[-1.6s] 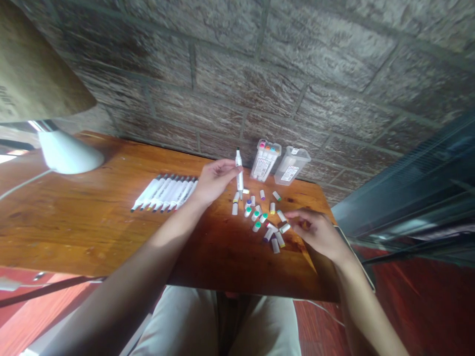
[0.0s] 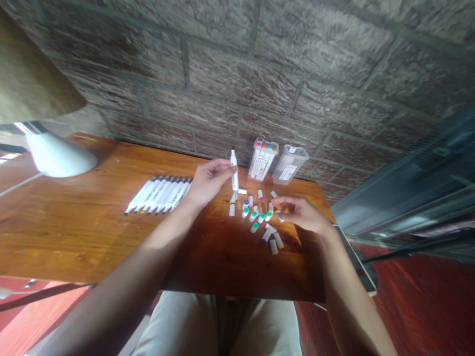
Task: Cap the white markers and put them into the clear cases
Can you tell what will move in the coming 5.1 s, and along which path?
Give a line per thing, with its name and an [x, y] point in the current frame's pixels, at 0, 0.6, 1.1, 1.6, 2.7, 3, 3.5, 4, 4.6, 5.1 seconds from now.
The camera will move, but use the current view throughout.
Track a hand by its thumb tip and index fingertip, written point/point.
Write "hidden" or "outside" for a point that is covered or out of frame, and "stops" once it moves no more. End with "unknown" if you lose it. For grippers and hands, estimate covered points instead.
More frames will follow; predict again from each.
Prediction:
white double-ended marker: [235, 172] [236, 173] [235, 173] [244, 179] [255, 193] [257, 194] [288, 181] [295, 188] [300, 194] [295, 197]
white cap with green end: [245, 213] [245, 213] [245, 213] [245, 213] [245, 213] [245, 213] [244, 211] [247, 181] [251, 184] [251, 185]
white cap with green end: [274, 195] [274, 193] [268, 204] stops
left hand: [241, 169]/[236, 168] [243, 170]/[237, 168] [243, 170]/[237, 169] [249, 178]/[244, 175] [261, 193]/[256, 191] [261, 193]/[260, 191] [249, 214]/[252, 212] [248, 185]/[247, 180] [252, 181]/[250, 179] [252, 183]/[253, 178]
right hand: [276, 211]/[271, 204] [275, 198]/[274, 196] [270, 205]/[265, 201] [277, 199]/[273, 194] [260, 210]/[260, 201] [262, 211]/[261, 200] [285, 192]/[287, 190] [288, 192]/[290, 192] [286, 191]/[280, 187] [276, 197]/[272, 191]

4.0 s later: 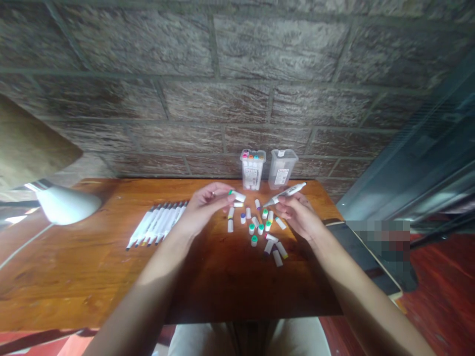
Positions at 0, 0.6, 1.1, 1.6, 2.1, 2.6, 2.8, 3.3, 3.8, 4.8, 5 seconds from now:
white double-ended marker: [286, 194] [289, 200] [286, 205] [280, 209] [291, 207] [291, 210] [287, 211] [291, 206] [295, 208] [294, 193] [293, 193]
white cap with green end: [237, 196] [243, 197] [244, 198] [245, 202] [244, 200] [244, 201] [245, 202] [241, 199] [244, 201] [244, 198] [243, 196]
left hand: [236, 201]/[235, 195] [240, 195]/[240, 193] [242, 198]/[243, 191] [245, 200]/[247, 194] [244, 198]/[243, 192] [243, 198]/[244, 192] [244, 199]/[245, 193] [241, 196]/[242, 192] [241, 198]/[243, 193] [243, 203]/[243, 192] [243, 199]/[240, 187]
right hand: [278, 200]/[283, 199] [274, 200]/[269, 197] [266, 207]/[262, 202] [263, 211]/[259, 205] [273, 207]/[270, 209] [268, 212]/[267, 205] [265, 214]/[261, 205] [270, 209]/[268, 211] [272, 208]/[271, 204] [285, 191]/[281, 193] [283, 192]/[280, 192]

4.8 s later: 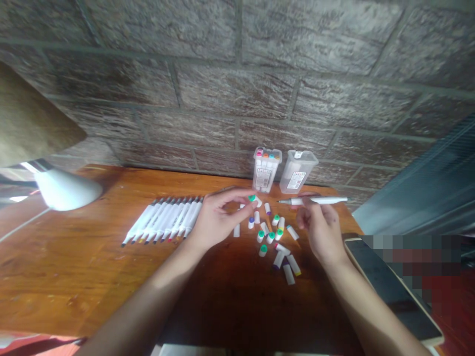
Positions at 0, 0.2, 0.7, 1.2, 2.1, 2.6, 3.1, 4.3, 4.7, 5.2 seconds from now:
white double-ended marker: [315, 201] [315, 201] [313, 211] [300, 217] [310, 213] [311, 214] [314, 212] stops
left hand: [257, 207]/[256, 194] [257, 203]/[254, 188] [249, 195]/[250, 189] [257, 200]/[255, 194] [252, 197]/[251, 189] stops
right hand: [305, 197]/[298, 199] [303, 199]/[297, 197] [292, 209]/[285, 206] [278, 219]/[274, 208] [288, 215]/[283, 211] [288, 214]/[284, 210] [289, 212]/[286, 210] [294, 209]/[290, 206] [293, 210]/[290, 207] [296, 207]/[291, 208]

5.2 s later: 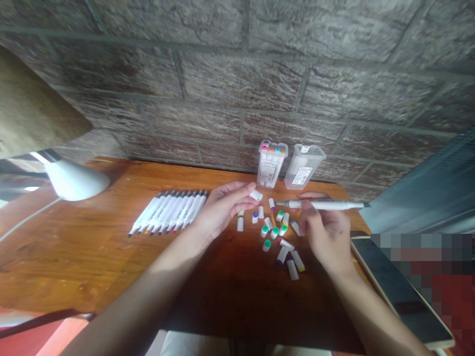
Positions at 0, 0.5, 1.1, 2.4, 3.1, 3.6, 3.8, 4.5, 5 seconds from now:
white double-ended marker: [324, 205] [326, 206] [326, 208] [323, 194] [311, 201] [299, 201] [298, 201] [279, 180] [276, 187]
white cap with green end: [256, 195] [256, 195] [259, 195] [264, 193] [269, 202] [269, 207] [268, 207] [250, 188] [248, 189]
white cap with green end: [266, 245] [266, 245] [266, 245] [266, 245] [266, 245] [266, 245] [266, 245] [268, 247] [286, 239]
left hand: [256, 188]/[254, 190] [255, 188]/[256, 186] [256, 193]/[258, 184] [266, 204]/[262, 192] [268, 210]/[269, 199] [271, 212]/[277, 210] [272, 213]/[278, 212] [254, 193]/[257, 187] [256, 195]/[255, 186]
right hand: [302, 201]/[297, 203] [304, 202]/[298, 199] [304, 204]/[298, 203] [315, 190]/[309, 194] [296, 204]/[286, 198] [295, 199]/[287, 212] [294, 199]/[286, 214] [265, 257]/[257, 245] [293, 235]/[291, 233]

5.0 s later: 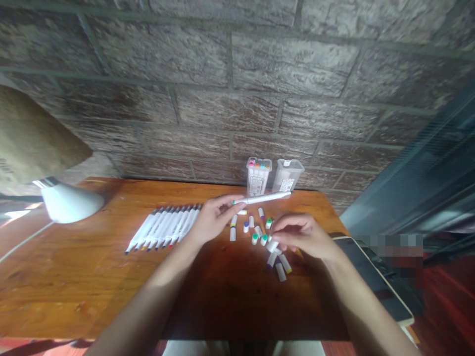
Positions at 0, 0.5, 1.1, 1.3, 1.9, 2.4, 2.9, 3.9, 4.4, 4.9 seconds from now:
white double-ended marker: [263, 199] [257, 200] [258, 203] [259, 206] [263, 205] [263, 209] [268, 217] [261, 211] [259, 211] [263, 214]
white cap with green end: [238, 202] [233, 200] [234, 204] [235, 205] [237, 206] [238, 211] [244, 220] [237, 213] stops
white cap with green end: [272, 243] [290, 198] [288, 203] [286, 206] [285, 204] [284, 208] [289, 215] [283, 209] [281, 209] [288, 213]
left hand: [245, 207]/[245, 199] [238, 207]/[238, 198] [239, 210]/[238, 201] [240, 211]/[239, 202] [243, 208]/[247, 207] [245, 213]/[242, 220] [251, 223]/[247, 227] [246, 216]/[242, 219] [245, 216]/[237, 223] [247, 220]/[245, 218]
right hand: [276, 239]/[275, 238] [298, 199]/[298, 193] [289, 206]/[288, 198] [287, 207]/[285, 201] [288, 201]/[284, 211] [286, 202]/[286, 217] [288, 206]/[302, 222] [285, 204]/[289, 219] [288, 212]/[278, 205] [289, 203]/[281, 218]

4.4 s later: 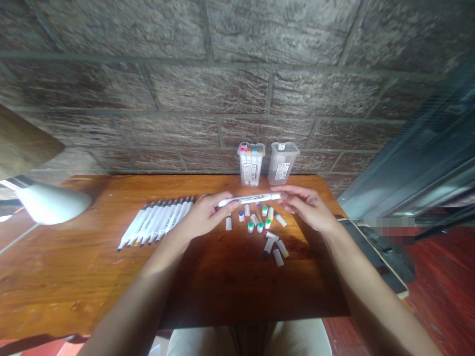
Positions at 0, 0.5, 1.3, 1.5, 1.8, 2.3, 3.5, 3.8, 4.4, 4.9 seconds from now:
white double-ended marker: [252, 199] [256, 202] [256, 209] [256, 210] [260, 205] [244, 197] [255, 132] [251, 141] [248, 149] [249, 162]
white cap with green end: [226, 203] [228, 204] [232, 212] [232, 213] [236, 208] [227, 187] [258, 115] [252, 130] [248, 139] [250, 150]
white cap with green end: [275, 196] [282, 200] [279, 207] [279, 208] [284, 202] [260, 207] hidden hidden hidden hidden
left hand: [237, 205]/[230, 213] [239, 209]/[238, 207] [246, 216]/[244, 218] [247, 217]/[244, 219] [245, 212]/[246, 207] [227, 187]/[231, 183] [217, 182]/[220, 180] [218, 184]/[221, 181] stops
right hand: [282, 198]/[272, 191] [283, 189]/[276, 205] [276, 192]/[289, 215] [274, 193]/[288, 216] [281, 186]/[291, 209] [259, 209]/[256, 212] [253, 133]/[256, 133] [251, 140]/[252, 139] [249, 146]/[246, 141] [250, 145]/[247, 148]

